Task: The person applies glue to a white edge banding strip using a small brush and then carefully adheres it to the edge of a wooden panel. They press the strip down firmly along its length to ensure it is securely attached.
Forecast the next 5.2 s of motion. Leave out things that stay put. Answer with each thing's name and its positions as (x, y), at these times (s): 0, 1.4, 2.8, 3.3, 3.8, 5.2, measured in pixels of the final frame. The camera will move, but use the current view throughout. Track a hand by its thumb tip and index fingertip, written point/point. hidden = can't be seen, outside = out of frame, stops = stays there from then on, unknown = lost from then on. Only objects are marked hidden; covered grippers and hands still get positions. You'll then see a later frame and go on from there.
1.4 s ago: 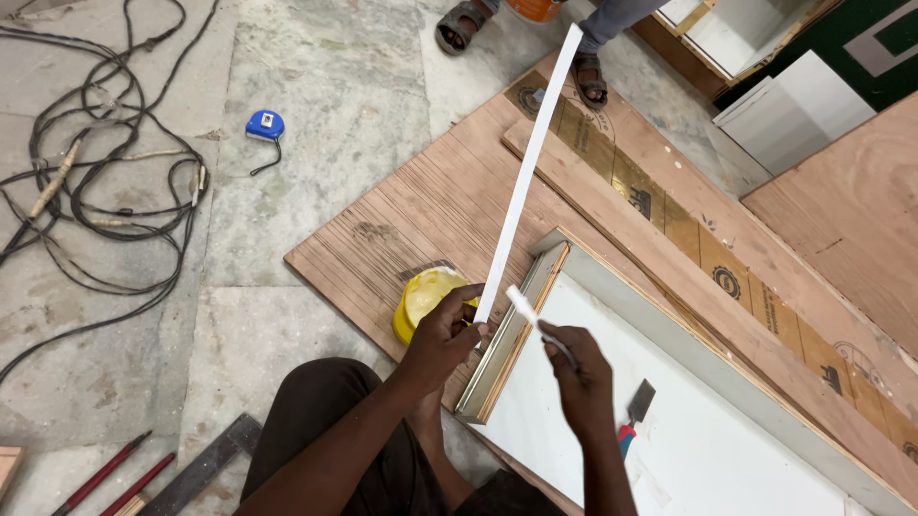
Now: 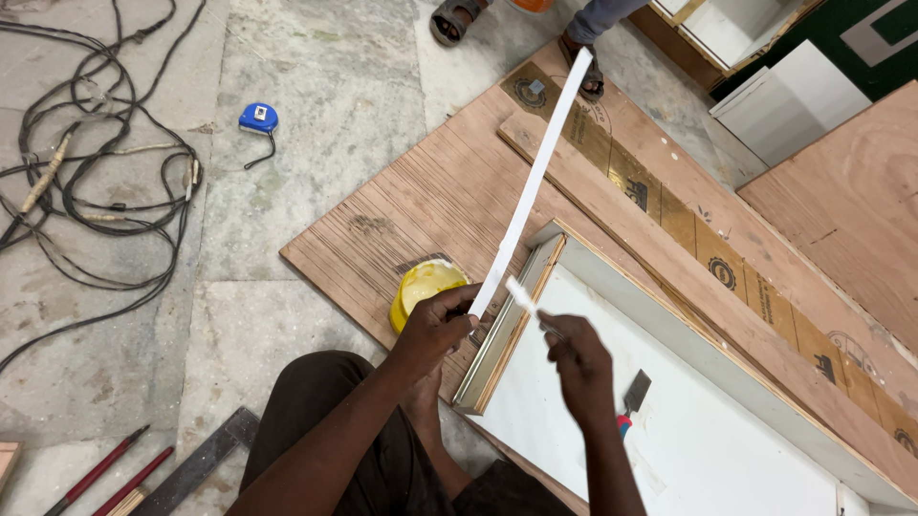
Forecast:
white edge banding strip: (534, 183) (507, 251) (539, 183) (522, 182) stops
small flat glue applicator stick: (534, 310) (527, 288) (518, 283) (529, 297) (506, 292) (509, 309)
left hand: (476, 320)/(485, 289) (459, 310)/(474, 275) (468, 311)/(475, 291) stops
right hand: (546, 339)/(542, 314) (546, 302)/(533, 288) (533, 304)/(526, 286) (544, 321)/(538, 299) (525, 312)/(516, 294) (528, 333)/(517, 313)

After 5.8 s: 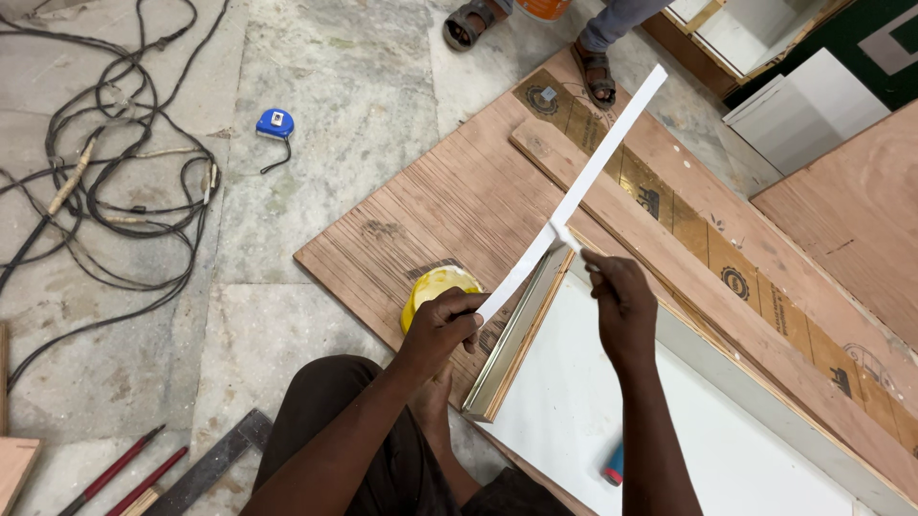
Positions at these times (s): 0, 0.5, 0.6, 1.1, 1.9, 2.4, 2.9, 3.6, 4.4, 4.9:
white edge banding strip: (575, 195) (561, 185) (550, 189) (583, 179) (563, 209) (575, 203) (570, 195) (549, 191) (604, 224) (549, 217)
small flat glue applicator stick: (577, 249) (527, 292) (523, 303) (556, 280) (539, 302) (509, 310) (541, 295) (591, 327) (573, 371) (566, 381)
left hand: (475, 321)/(493, 301) (478, 315)/(490, 299) (476, 314)/(489, 296) (481, 316)/(492, 287) (483, 313)/(490, 296) (484, 314)/(487, 305) (483, 314)/(487, 300) (482, 317)/(484, 305) (514, 386)/(522, 368) (514, 314)/(531, 310)
right hand: (594, 274)/(585, 252) (540, 317)/(535, 294) (538, 329)/(531, 307) (560, 303)/(553, 290) (560, 334)/(552, 314) (532, 340)/(523, 320) (554, 321)/(549, 299) (576, 351)/(564, 337) (543, 380)/(535, 379) (535, 396)/(528, 399)

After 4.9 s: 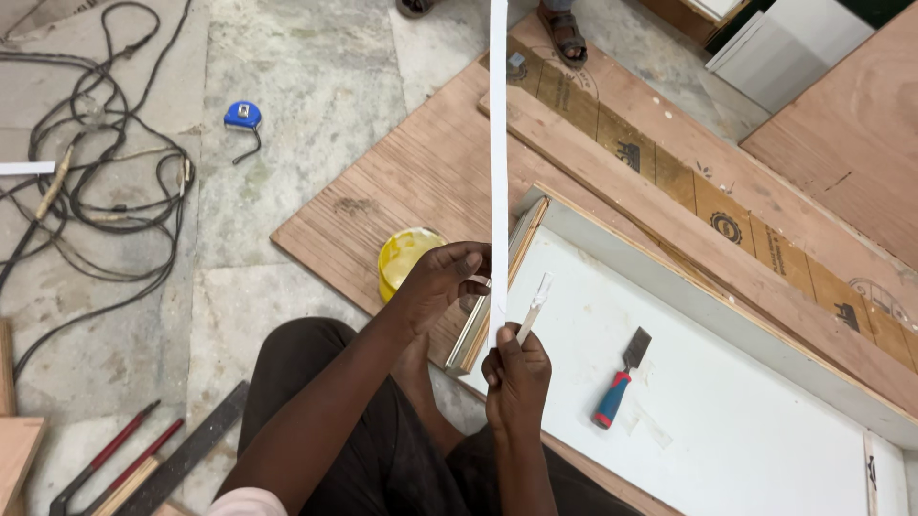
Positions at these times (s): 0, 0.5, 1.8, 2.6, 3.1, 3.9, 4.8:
white edge banding strip: (499, 161) (478, 165) (388, 120) (392, 126) (402, 142) (412, 152) (417, 154)
small flat glue applicator stick: (534, 312) (514, 304) hidden (486, 282) (455, 275) (457, 258) (456, 262)
left hand: (477, 255)/(496, 252) (471, 245)/(489, 238) (388, 178)/(411, 169) (394, 189)/(414, 182) (398, 191)/(421, 185) (404, 194)/(426, 190) (409, 198)/(428, 194)
right hand: (506, 329)/(501, 333) (488, 324)/(486, 330) (422, 274)/(423, 273) (508, 305)/(504, 297) (478, 295)/(474, 282) (482, 275)/(474, 260) (483, 275)/(472, 263)

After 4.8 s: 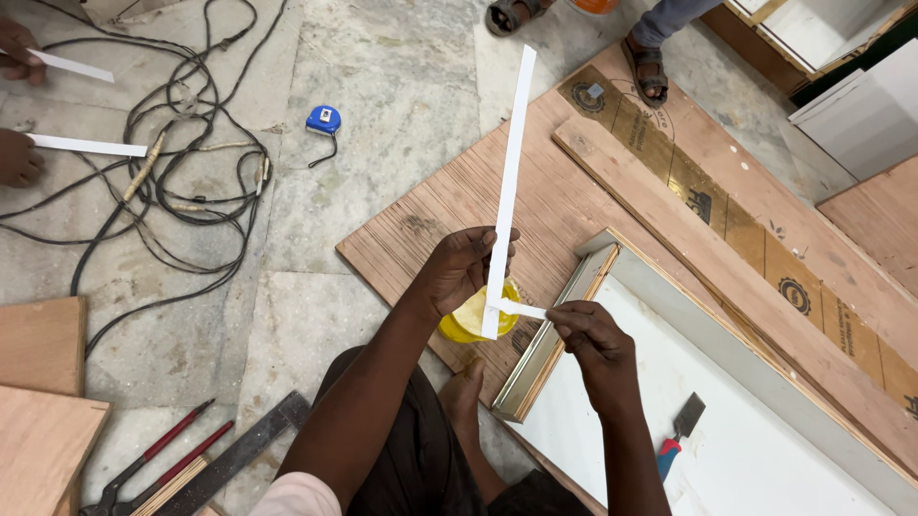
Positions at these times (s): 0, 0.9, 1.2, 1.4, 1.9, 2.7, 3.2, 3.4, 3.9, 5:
white edge banding strip: (508, 192) (499, 182) (506, 185) (502, 186) (502, 189) (462, 162) (350, 136) (328, 121) (409, 120) (710, 167)
small flat glue applicator stick: (532, 311) (541, 337) (528, 310) (516, 342) (513, 340) (500, 278) (232, 229) (207, 221) hidden hidden
left hand: (493, 237)/(511, 233) (486, 226)/(507, 221) (491, 230)/(511, 226) (488, 229)/(508, 225) (488, 231)/(508, 228) (449, 225)/(476, 219) (343, 210)/(387, 194) (320, 205)/(366, 185) (396, 196)/(437, 182) (585, 298)/(582, 274)
right hand: (559, 330)/(550, 316) (566, 359)/(559, 343) (557, 335)/(547, 319) (546, 363)/(537, 348) (542, 362)/(533, 347) (519, 297)/(513, 282) (296, 235)/(273, 223) (241, 241)/(242, 217) (358, 243)/(375, 214) (602, 387)/(591, 389)

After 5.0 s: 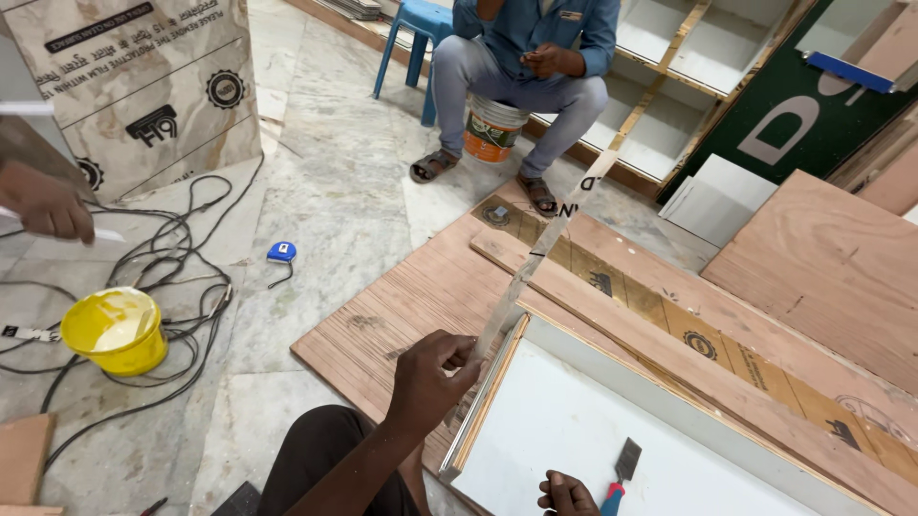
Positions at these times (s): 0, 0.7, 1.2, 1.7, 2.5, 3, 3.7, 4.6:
white edge banding strip: (538, 255) (583, 276) (544, 283) (521, 368) (514, 377) (513, 375) (513, 378) (507, 380)
left hand: (478, 365)/(475, 348) (502, 359)/(493, 343) (507, 360)/(494, 350) (509, 413)/(495, 402) (505, 411)/(492, 403) stops
right hand: (555, 469)/(548, 474) (551, 475)/(545, 478) (554, 480)/(550, 485) (524, 495)/(522, 493) (518, 486)/(517, 484) (517, 483)/(514, 481) stops

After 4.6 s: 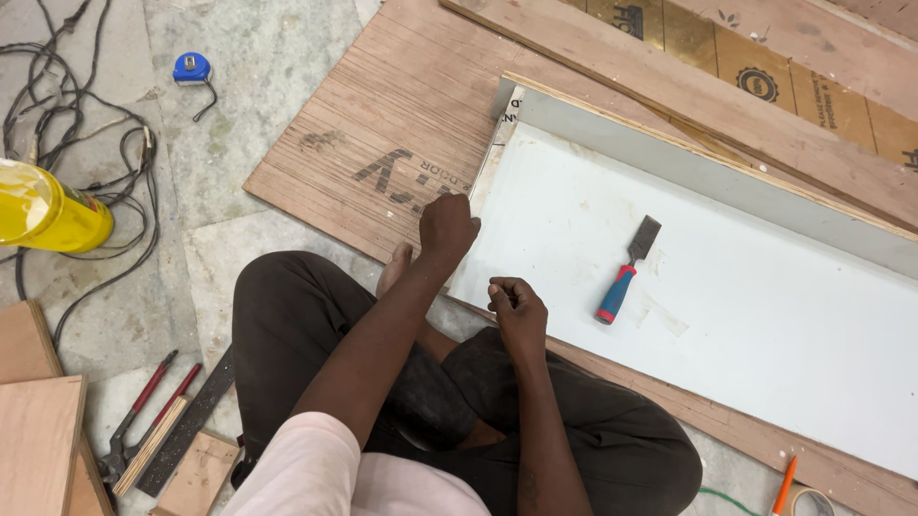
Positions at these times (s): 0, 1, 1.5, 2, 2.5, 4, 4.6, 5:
white edge banding strip: (480, 183) (479, 183) (473, 185) (477, 180) (477, 187) (475, 197) (488, 200) (489, 201)
left hand: (475, 222)/(462, 216) (473, 226)/(459, 220) (471, 229)/(454, 223) (472, 197)/(463, 176) (474, 196)/(475, 169) (472, 201)/(476, 174) (509, 129)/(505, 112) (513, 119)/(515, 104)
right hand: (492, 285)/(492, 282) (546, 196)/(538, 176) outside (501, 155)/(508, 131) (491, 165)/(497, 146) (499, 122)/(510, 100) (512, 127)/(527, 115) (512, 121)/(532, 104)

